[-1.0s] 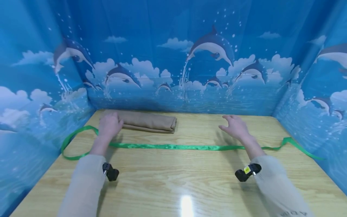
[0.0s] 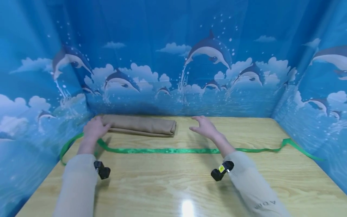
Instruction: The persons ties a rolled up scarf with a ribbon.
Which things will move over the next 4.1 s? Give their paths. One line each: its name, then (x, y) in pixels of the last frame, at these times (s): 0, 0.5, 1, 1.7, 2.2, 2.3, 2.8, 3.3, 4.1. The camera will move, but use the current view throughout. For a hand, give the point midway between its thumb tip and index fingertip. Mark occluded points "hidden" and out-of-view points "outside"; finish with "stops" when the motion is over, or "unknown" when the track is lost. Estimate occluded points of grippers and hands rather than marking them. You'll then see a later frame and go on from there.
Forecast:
rolled-up tan scarf: (137, 125) (137, 125) (137, 125) (137, 125) (139, 126) (139, 126) (141, 126) (144, 128) (145, 128)
left hand: (106, 120) (108, 120) (108, 119) (112, 118) (112, 121) (112, 122) (113, 123) (115, 127) (118, 129)
right hand: (191, 123) (182, 124) (176, 125) (169, 127) (167, 131) (167, 131) (170, 133) (171, 135) (173, 133)

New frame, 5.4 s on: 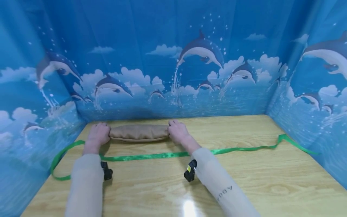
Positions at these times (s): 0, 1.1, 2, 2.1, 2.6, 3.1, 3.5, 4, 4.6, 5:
rolled-up tan scarf: (139, 133) (145, 131) (156, 131) (158, 131) (166, 131) (175, 133) (180, 133) (185, 133) (186, 136) (185, 141)
left hand: (107, 135) (114, 130) (125, 130) (126, 129) (134, 127) (143, 128) (148, 127) (154, 124) (159, 124) (160, 124)
right hand: (168, 133) (176, 127) (187, 126) (188, 127) (199, 125) (207, 127) (214, 127) (220, 128) (221, 135) (216, 142)

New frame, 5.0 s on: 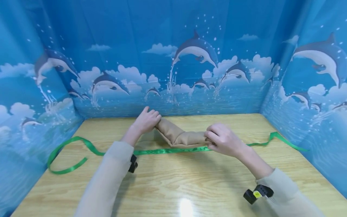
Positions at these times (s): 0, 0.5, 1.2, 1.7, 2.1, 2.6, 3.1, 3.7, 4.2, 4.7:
rolled-up tan scarf: (179, 137) (177, 141) (176, 145) (176, 147) (176, 148) (179, 150) (179, 152) (179, 153) (178, 156) (178, 157)
left hand: (156, 121) (159, 121) (165, 119) (168, 118) (170, 117) (173, 120) (171, 124) (168, 127) (167, 129) unknown
right hand: (208, 137) (202, 147) (192, 159) (181, 166) (174, 172) (176, 175) (176, 183) (173, 189) (172, 196) (171, 196)

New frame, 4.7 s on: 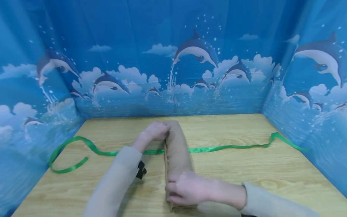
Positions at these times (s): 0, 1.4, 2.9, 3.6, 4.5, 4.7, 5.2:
right hand: (170, 196) (210, 142) (220, 149) (220, 148) (221, 144) (223, 143) (226, 142)

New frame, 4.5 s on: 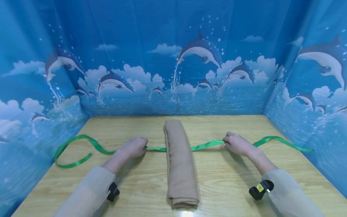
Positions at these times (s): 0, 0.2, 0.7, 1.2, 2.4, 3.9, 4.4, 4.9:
left hand: (144, 148) (143, 148) (135, 145) (133, 146) (137, 140) (146, 125) (152, 124) (158, 122)
right hand: (224, 143) (225, 142) (228, 141) (230, 144) (229, 133) (224, 129) (219, 127) (213, 127)

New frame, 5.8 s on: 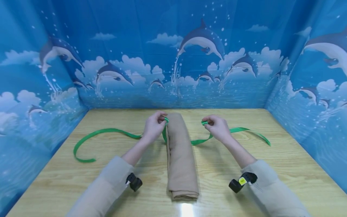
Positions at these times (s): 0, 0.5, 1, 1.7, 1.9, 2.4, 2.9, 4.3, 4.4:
green satin ribbon: (181, 143) (181, 141) (183, 138) (184, 129) stops
left hand: (166, 118) (171, 120) (174, 119) (176, 117) (177, 118) (181, 119) (182, 121) (179, 123) (178, 124)
right hand: (204, 123) (197, 124) (191, 124) (185, 125) (183, 125) (180, 123) (179, 123) (183, 123) (184, 123)

